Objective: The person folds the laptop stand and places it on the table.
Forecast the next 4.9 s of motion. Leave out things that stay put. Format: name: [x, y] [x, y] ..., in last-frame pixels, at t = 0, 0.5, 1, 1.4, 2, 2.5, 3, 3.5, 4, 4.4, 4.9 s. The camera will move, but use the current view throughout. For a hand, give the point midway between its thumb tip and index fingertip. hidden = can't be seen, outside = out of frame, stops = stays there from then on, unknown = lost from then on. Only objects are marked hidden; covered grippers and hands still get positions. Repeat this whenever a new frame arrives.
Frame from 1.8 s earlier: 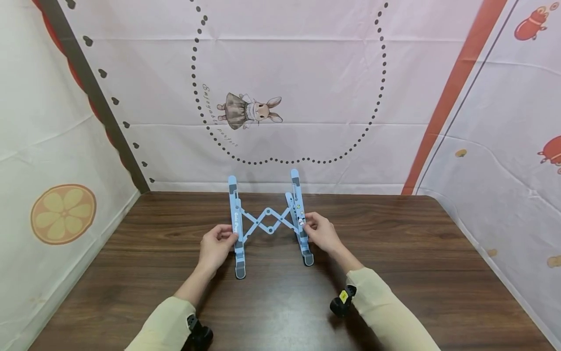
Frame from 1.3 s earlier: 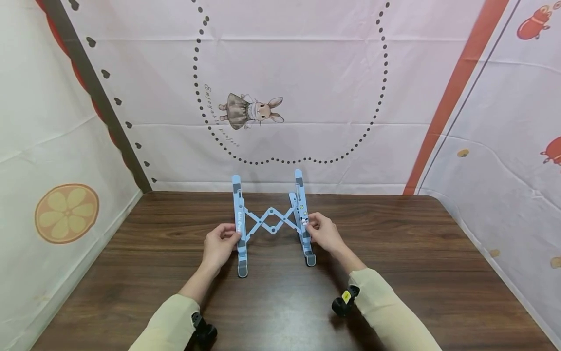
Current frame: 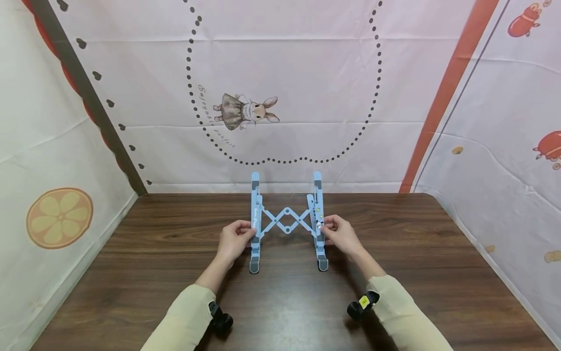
left hand: [250, 229] [254, 228] [253, 228] [253, 229] [254, 230] [255, 230] [257, 230] [258, 230] [259, 231] [261, 231] [264, 231]
right hand: [319, 226] [321, 225] [322, 226] [322, 227] [320, 228] [318, 228] [314, 229] [311, 228] [308, 228] [305, 228] [302, 228]

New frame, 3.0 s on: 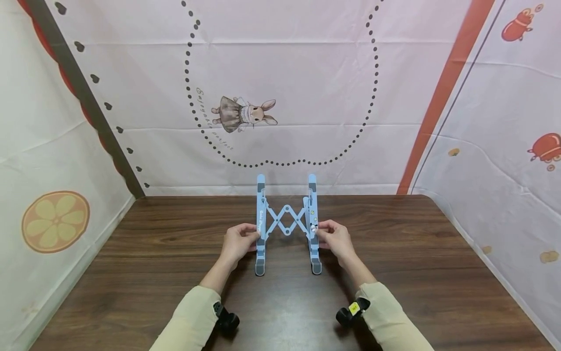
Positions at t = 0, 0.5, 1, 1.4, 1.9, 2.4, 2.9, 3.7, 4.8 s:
left hand: [255, 233] [257, 233] [258, 233] [260, 233] [263, 233] [265, 233] [268, 233] [272, 233] [276, 232]
right hand: [312, 230] [309, 230] [306, 230] [304, 230] [300, 230] [298, 230] [295, 230] [291, 230] [289, 230]

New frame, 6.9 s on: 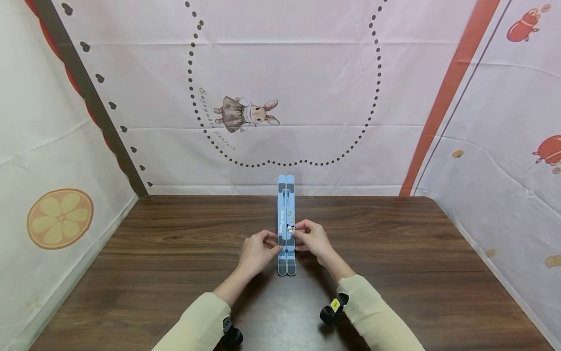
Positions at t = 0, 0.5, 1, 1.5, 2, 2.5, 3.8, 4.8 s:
left hand: [276, 243] [286, 259] [284, 268] [283, 267] [278, 266] [271, 263] [269, 257] [265, 262]

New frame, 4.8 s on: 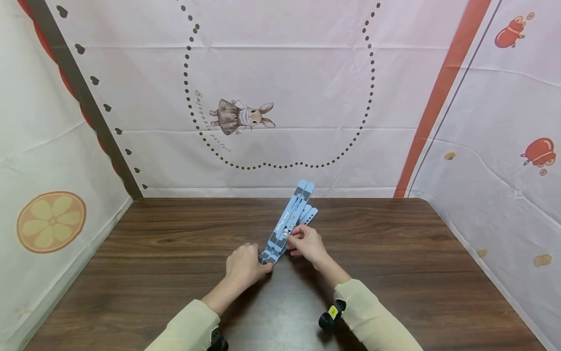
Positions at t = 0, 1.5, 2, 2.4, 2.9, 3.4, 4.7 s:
left hand: [261, 264] [249, 251] [249, 251] [249, 251] [249, 250] [247, 248] [245, 238]
right hand: [285, 238] [314, 198] [309, 192] [307, 192] [309, 195] [312, 199] [317, 210]

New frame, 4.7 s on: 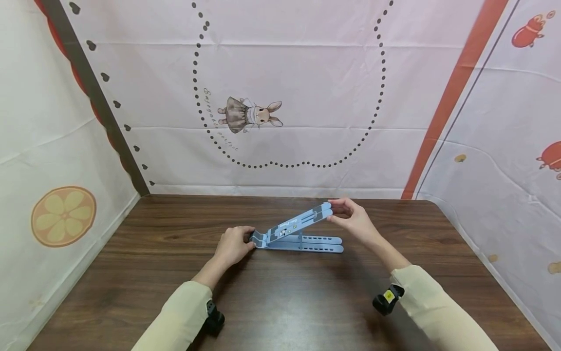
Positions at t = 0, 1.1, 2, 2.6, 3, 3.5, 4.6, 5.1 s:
left hand: [251, 236] [248, 231] [257, 228] [269, 234] [269, 234] [269, 232] [267, 225] [266, 223]
right hand: [325, 211] [322, 219] [321, 220] [321, 221] [321, 221] [320, 221] [315, 219] [312, 220]

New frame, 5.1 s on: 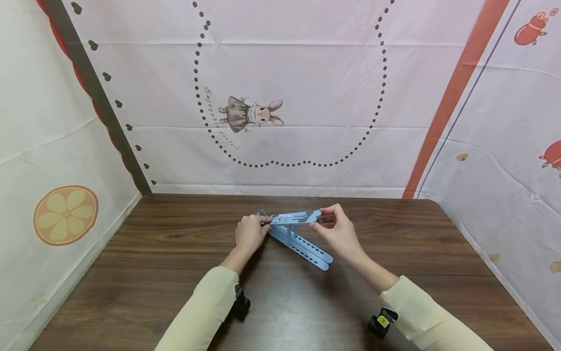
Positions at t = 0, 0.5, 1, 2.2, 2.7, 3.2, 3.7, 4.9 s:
left hand: [267, 222] [267, 221] [267, 221] [266, 222] [267, 223] [270, 222] [271, 219] [277, 215]
right hand: [313, 219] [311, 220] [314, 224] [317, 261] [318, 264] [317, 265] [317, 268] [312, 275]

